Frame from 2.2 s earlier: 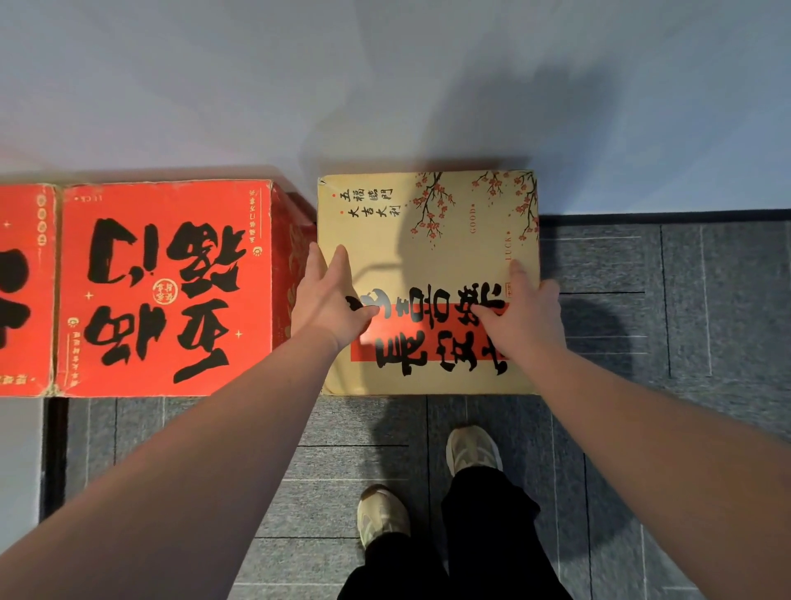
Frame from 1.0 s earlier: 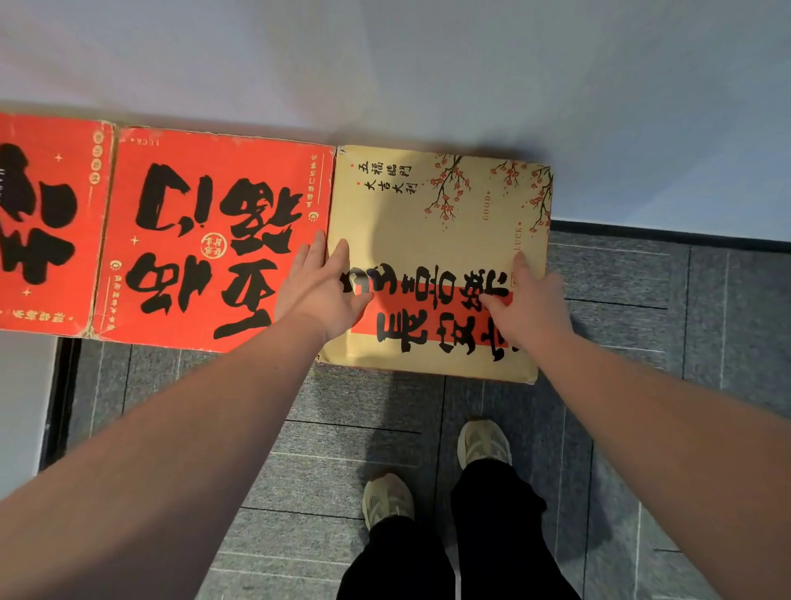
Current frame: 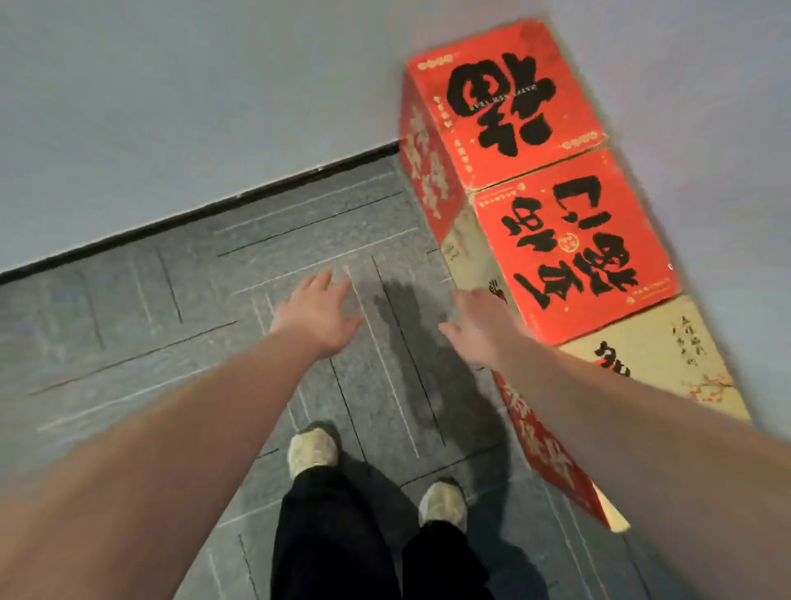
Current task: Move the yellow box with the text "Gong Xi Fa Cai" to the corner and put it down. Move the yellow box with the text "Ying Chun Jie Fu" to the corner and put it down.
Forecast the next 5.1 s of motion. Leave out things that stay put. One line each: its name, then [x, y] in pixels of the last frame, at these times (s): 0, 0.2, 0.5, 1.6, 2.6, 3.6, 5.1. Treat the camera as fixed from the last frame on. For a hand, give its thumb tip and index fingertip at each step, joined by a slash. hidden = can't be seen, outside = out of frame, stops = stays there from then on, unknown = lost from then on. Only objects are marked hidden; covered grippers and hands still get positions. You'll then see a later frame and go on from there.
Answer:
left hand: [363, 309]/[346, 270] [229, 363]/[205, 326] outside outside outside outside outside
right hand: [439, 322]/[456, 305] [318, 342]/[331, 316] [22, 426]/[55, 386] outside outside outside outside

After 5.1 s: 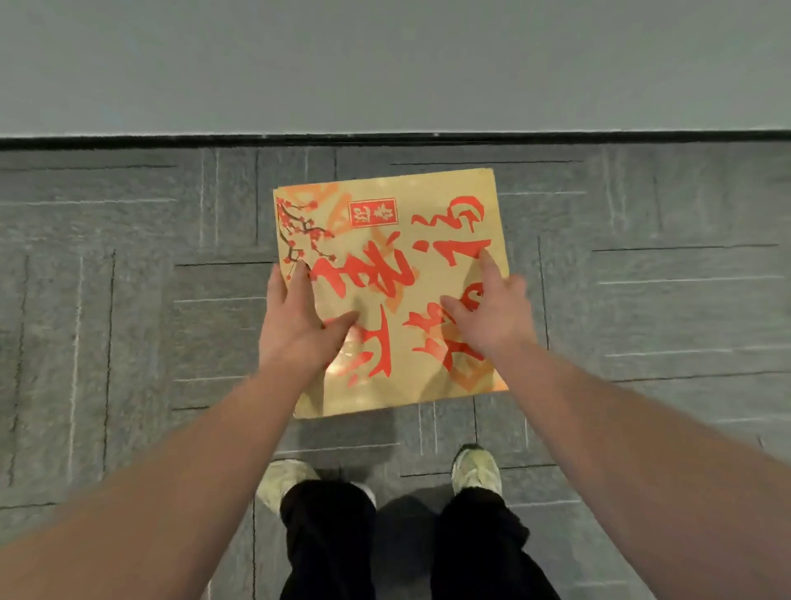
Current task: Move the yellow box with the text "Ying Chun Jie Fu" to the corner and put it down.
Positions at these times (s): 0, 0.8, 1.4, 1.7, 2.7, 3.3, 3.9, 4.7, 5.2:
yellow box with red Ying Chun Jie Fu lettering: [391, 292] outside outside outside outside outside outside outside outside
left hand: [356, 306]/[300, 250] outside outside outside outside outside outside outside outside
right hand: [444, 291]/[486, 245] outside outside outside outside outside outside outside outside

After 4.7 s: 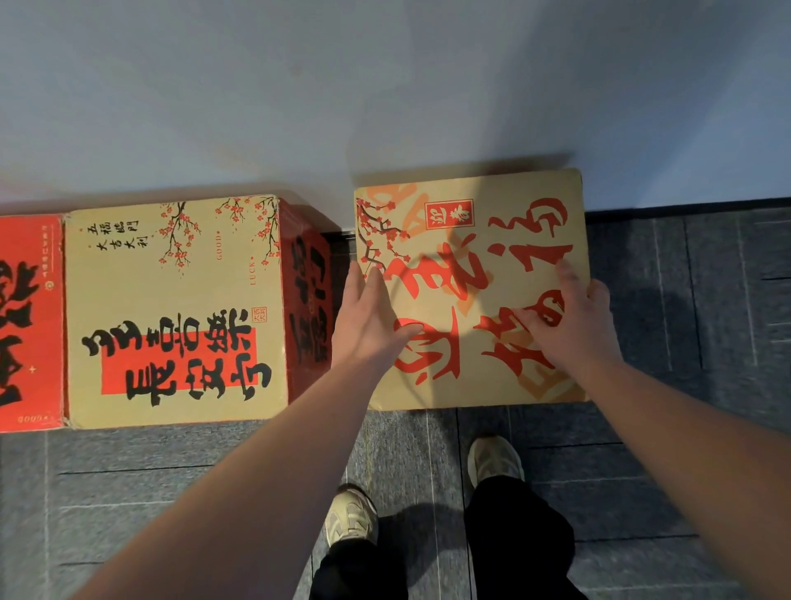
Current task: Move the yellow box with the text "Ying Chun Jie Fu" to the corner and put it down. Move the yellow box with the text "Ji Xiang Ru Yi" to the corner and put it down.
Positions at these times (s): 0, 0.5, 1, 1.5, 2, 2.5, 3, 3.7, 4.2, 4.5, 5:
yellow box with red Ying Chun Jie Fu lettering: [472, 289] [433, 292] [402, 295] [396, 295] [396, 295] [374, 285] [374, 285] hidden hidden hidden hidden
left hand: [425, 319]/[378, 261] [391, 322]/[336, 262] [359, 328]/[305, 272] [340, 332]/[290, 275] [341, 340]/[293, 288] [230, 399]/[172, 361] outside unknown
right hand: [519, 304]/[565, 255] [481, 310]/[522, 254] [450, 312]/[487, 258] [443, 312]/[480, 259] [444, 314]/[479, 260] [325, 364]/[328, 314] outside unknown

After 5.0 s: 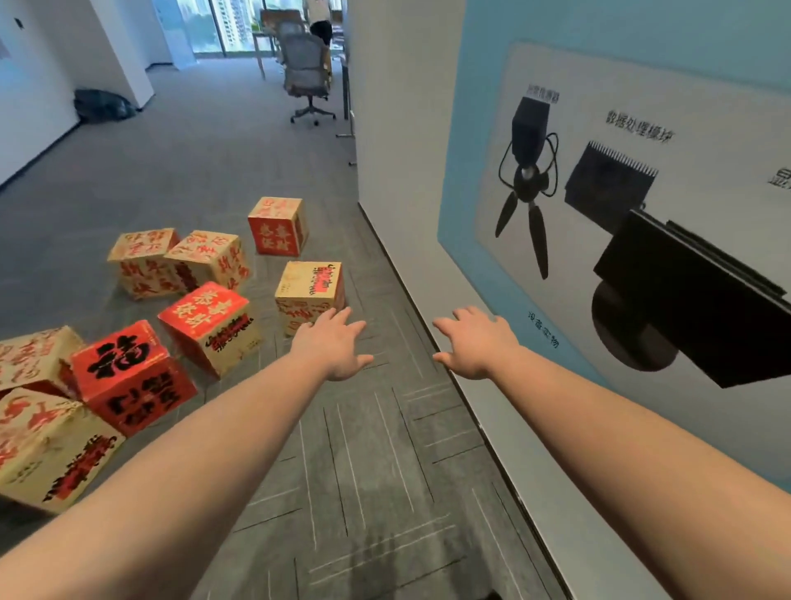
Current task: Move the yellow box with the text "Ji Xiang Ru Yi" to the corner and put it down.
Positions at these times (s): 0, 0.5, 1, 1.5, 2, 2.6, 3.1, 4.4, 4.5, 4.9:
yellow box with black calligraphy and blossoms: [310, 294] [310, 294] [310, 294] [310, 294] [310, 294] [310, 294] [313, 297] [416, 318] [424, 335] [466, 486]
left hand: [375, 353]/[365, 317] [339, 259]/[327, 242] [284, 224]/[278, 215] [286, 221]/[282, 219] [300, 250]/[296, 249] [294, 278]/[290, 268] [300, 286]/[294, 274] [395, 271]/[422, 259] [405, 284]/[437, 271] [448, 395]/[519, 389]
right hand: [432, 352]/[435, 318] [379, 254]/[375, 240] [319, 218]/[317, 211] [312, 219]/[313, 215] [320, 249]/[324, 244] [317, 278]/[328, 269] [320, 288]/[334, 277] [393, 302]/[425, 318] [397, 321]/[431, 342] [406, 473]/[443, 534]

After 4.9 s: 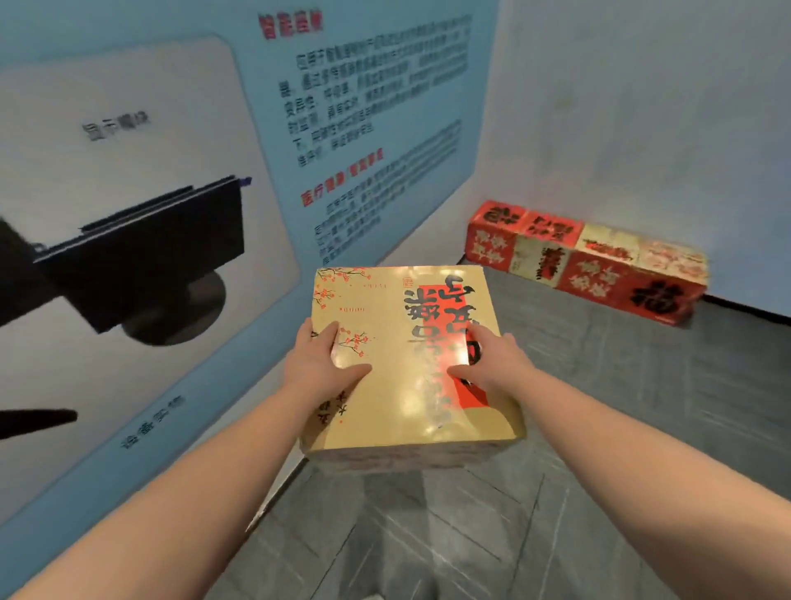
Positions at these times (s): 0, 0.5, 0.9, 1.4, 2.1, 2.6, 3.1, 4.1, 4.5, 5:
yellow box with black calligraphy and blossoms: [408, 359] [564, 216] [590, 169] [575, 127] [571, 144] [552, 171] [545, 182] [526, 177] [520, 175] [515, 174]
left hand: [372, 362]/[334, 317] [534, 196]/[512, 168] [572, 148]/[552, 130] [560, 113]/[546, 102] [559, 134]/[548, 127] [540, 163]/[532, 157] [533, 175]/[526, 168] [514, 171]/[508, 164] [509, 170]/[502, 164] [504, 170]/[497, 163]
right hand: [447, 368]/[460, 328] [595, 214]/[622, 196] [621, 160]/[637, 154] [598, 114]/[615, 109] [587, 136]/[599, 136] [566, 167]/[576, 166] [559, 179]/[568, 177] [538, 176]/[548, 173] [533, 174]/[542, 171] [528, 175]/[535, 173]

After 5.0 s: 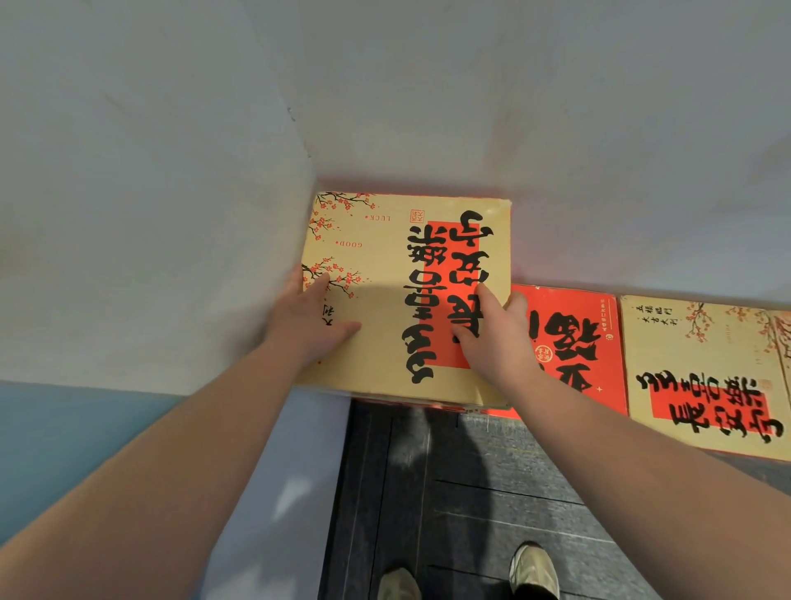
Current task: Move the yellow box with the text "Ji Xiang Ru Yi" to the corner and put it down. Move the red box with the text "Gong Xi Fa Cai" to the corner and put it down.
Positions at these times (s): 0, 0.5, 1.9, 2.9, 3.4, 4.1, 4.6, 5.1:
yellow box with black calligraphy and blossoms: [403, 297] [400, 300] [444, 321] hidden hidden hidden hidden hidden
left hand: [358, 316]/[323, 268] [355, 319]/[316, 275] [311, 338]/[232, 260] unknown
right hand: [455, 322]/[474, 288] [452, 328]/[476, 289] [483, 309]/[476, 230] unknown

